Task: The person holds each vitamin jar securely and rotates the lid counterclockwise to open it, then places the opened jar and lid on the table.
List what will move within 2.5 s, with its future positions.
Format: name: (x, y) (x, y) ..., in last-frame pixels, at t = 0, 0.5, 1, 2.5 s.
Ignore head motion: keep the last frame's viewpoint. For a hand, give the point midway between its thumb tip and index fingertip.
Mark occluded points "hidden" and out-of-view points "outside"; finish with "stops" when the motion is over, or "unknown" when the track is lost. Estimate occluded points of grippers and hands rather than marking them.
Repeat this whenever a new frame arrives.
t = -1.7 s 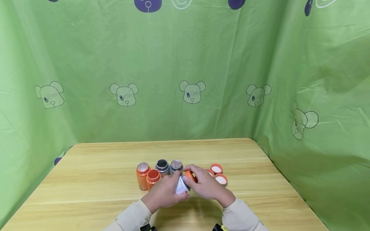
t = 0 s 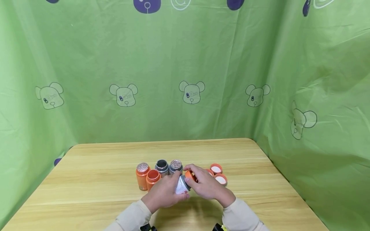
orange jar lid: (191, 177) (193, 176) (204, 168) (193, 175)
right hand: (193, 172) (195, 172) (205, 166) (203, 178)

